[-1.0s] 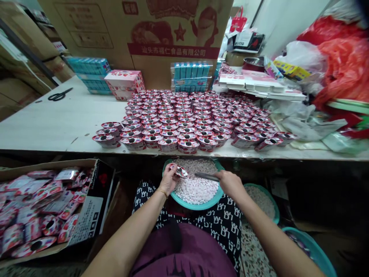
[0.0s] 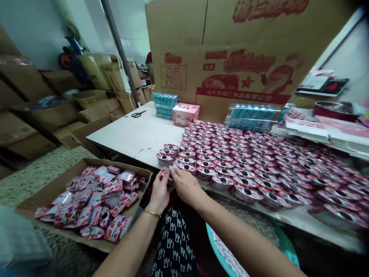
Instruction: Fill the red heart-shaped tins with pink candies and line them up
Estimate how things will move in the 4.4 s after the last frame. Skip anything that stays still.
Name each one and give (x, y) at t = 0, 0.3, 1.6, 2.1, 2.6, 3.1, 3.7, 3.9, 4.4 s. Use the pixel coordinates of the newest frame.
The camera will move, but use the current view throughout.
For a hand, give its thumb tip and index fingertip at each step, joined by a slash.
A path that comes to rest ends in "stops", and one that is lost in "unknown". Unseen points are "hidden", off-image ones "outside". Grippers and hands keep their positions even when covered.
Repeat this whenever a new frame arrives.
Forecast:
metal scoop: hidden hidden hidden hidden hidden (255, 250) (248, 234) (258, 233) (265, 235)
red candy tin: (169, 174) (157, 162) (177, 131) stops
red candy tin: hidden hidden hidden hidden hidden (142, 201) (223, 218) (229, 219) (237, 224)
cluster of red candy tins: (168, 154) (168, 152) (179, 124) stops
left hand: (169, 171)/(169, 169) (161, 164)/(153, 155) (145, 139)/(138, 135) (136, 214)/(138, 205) (120, 209)/(122, 198) (144, 203)/(144, 196) (230, 230)/(225, 214) (232, 229)/(233, 215) (237, 231)/(240, 219)
right hand: (176, 182)/(170, 167) (164, 162)/(160, 155) (218, 161)/(215, 158) unknown

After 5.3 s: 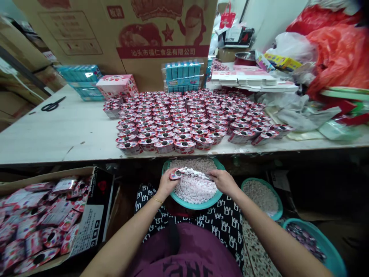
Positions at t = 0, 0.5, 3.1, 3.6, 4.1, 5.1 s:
metal scoop: (197, 174) (196, 174) (196, 180) (196, 182) (196, 184) (196, 171)
red candy tin: (176, 175) (181, 176) (110, 120) stops
right hand: (210, 177)/(205, 177) (211, 175)/(208, 177) (205, 183)/(203, 185) (206, 186)/(204, 186) (205, 187)/(204, 187) (203, 170)/(203, 173)

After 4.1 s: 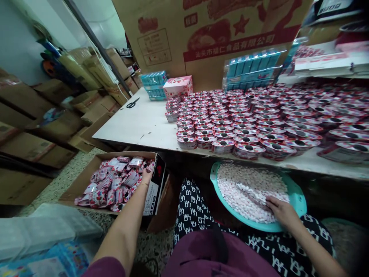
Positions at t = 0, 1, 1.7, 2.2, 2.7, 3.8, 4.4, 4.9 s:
metal scoop: (253, 195) (265, 181) (252, 189) (260, 182) hidden (266, 198) hidden hidden
red candy tin: hidden (233, 178) (220, 175) (228, 176) (231, 177) (221, 177) (161, 145) (168, 126)
left hand: (151, 165)/(150, 164) (232, 177)/(234, 174) (221, 174)/(221, 168) (228, 176)/(229, 171) (230, 177)/(231, 172) (218, 176)/(225, 175) (136, 172)/(137, 170) (147, 168)/(142, 162)
right hand: (267, 203)/(264, 204) (277, 183)/(274, 187) (264, 196)/(257, 193) (282, 188)/(271, 186) unknown

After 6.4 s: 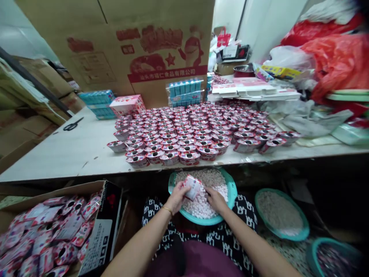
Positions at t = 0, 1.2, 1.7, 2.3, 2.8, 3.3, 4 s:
metal scoop: (205, 189) (215, 194) (204, 185) (200, 186) (206, 193) (190, 194) hidden
red candy tin: (192, 187) (183, 186) (179, 184) (188, 186) (165, 190) (117, 159) (124, 147)
left hand: (190, 188)/(188, 185) (189, 189)/(186, 183) (183, 188)/(181, 181) (186, 191)/(188, 182) (166, 198)/(164, 187) (114, 161)/(109, 156) (94, 108)/(99, 112)
right hand: (208, 197)/(203, 189) (224, 194)/(219, 193) (213, 192)/(210, 185) (213, 189)/(210, 187) (216, 198)/(212, 191) (183, 174)/(176, 172) unknown

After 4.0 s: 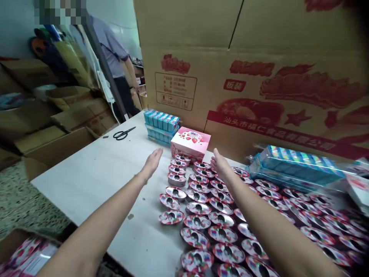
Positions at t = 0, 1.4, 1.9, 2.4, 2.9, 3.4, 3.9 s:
pink strawberry box: (190, 145) (340, 133) (326, 144) stops
left hand: (160, 150)/(162, 150) (332, 115)/(324, 122) (333, 124)/(322, 128) (258, 135)/(242, 137) (169, 197)/(162, 186) (180, 163)/(176, 154) (193, 164)/(190, 155)

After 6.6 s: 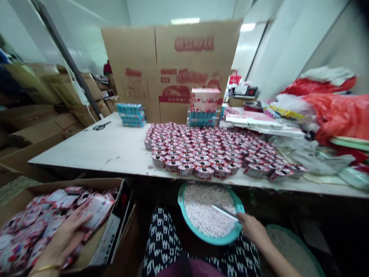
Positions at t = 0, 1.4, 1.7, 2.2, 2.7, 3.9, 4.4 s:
metal scoop: (225, 212) (213, 197) (229, 207) (215, 206) (217, 202) hidden (211, 210)
red candy tin: (97, 211) (202, 199) (192, 197) (189, 195) (202, 202) (146, 149) (146, 149)
left hand: (101, 210)/(102, 199) (201, 204)/(205, 196) (196, 201)/(194, 193) (193, 200)/(189, 192) (200, 206)/(202, 197) (109, 173)/(108, 169) (107, 213)/(106, 198)
right hand: (242, 220)/(237, 222) (224, 198)/(222, 200) (239, 209)/(234, 209) (226, 209)/(222, 208) (234, 206)/(226, 206) unknown

